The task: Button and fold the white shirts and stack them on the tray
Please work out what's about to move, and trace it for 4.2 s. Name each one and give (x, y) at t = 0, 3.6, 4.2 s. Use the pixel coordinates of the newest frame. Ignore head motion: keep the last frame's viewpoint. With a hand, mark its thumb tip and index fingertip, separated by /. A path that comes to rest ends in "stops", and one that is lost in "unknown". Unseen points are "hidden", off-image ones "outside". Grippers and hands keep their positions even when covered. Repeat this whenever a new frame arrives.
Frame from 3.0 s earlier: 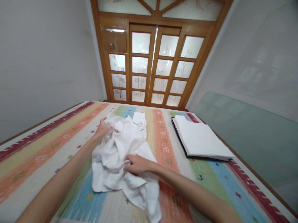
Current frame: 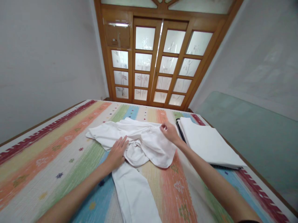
white long-sleeved button-up shirt: (136, 142) (137, 156) (141, 154)
left hand: (120, 156)/(130, 141) (81, 150)/(79, 147) (128, 131)/(128, 126)
right hand: (160, 129)/(161, 129) (148, 133)/(151, 126) (142, 183)/(138, 161)

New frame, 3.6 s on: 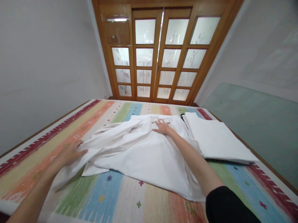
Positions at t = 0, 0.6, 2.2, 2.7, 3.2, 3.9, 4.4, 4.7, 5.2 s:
white long-sleeved button-up shirt: (142, 152) (146, 150) hidden (144, 147) (142, 155) (151, 162) (147, 160) (150, 155) (148, 157)
left hand: (88, 148)/(87, 145) (132, 128)/(132, 123) unknown
right hand: (152, 130)/(155, 122) (148, 178)/(143, 157) unknown

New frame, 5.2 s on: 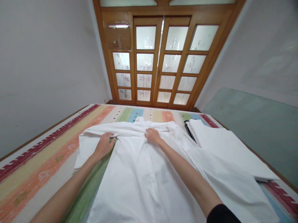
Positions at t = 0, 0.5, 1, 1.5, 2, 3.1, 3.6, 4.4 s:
white long-sleeved button-up shirt: (151, 170) (153, 168) (152, 165) (153, 165) (154, 165) (156, 166) (154, 165) (158, 169)
left hand: (112, 139)/(113, 135) (150, 157)/(150, 148) (126, 160)/(124, 146) (126, 158)/(124, 147) (119, 150)/(115, 143) (120, 131)/(116, 135) (112, 129)/(113, 129) (131, 136)/(130, 133)
right hand: (145, 134)/(146, 131) (147, 125)/(147, 124) (150, 123)/(151, 120) (151, 132)/(151, 128) (145, 159)/(143, 158) (153, 198)/(148, 177) unknown

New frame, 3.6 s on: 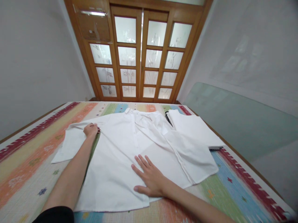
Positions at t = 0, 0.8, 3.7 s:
white long-sleeved button-up shirt: (140, 154) (142, 155) (132, 154)
left hand: (96, 125)/(96, 126) (116, 130)/(116, 128) (134, 111)/(133, 113)

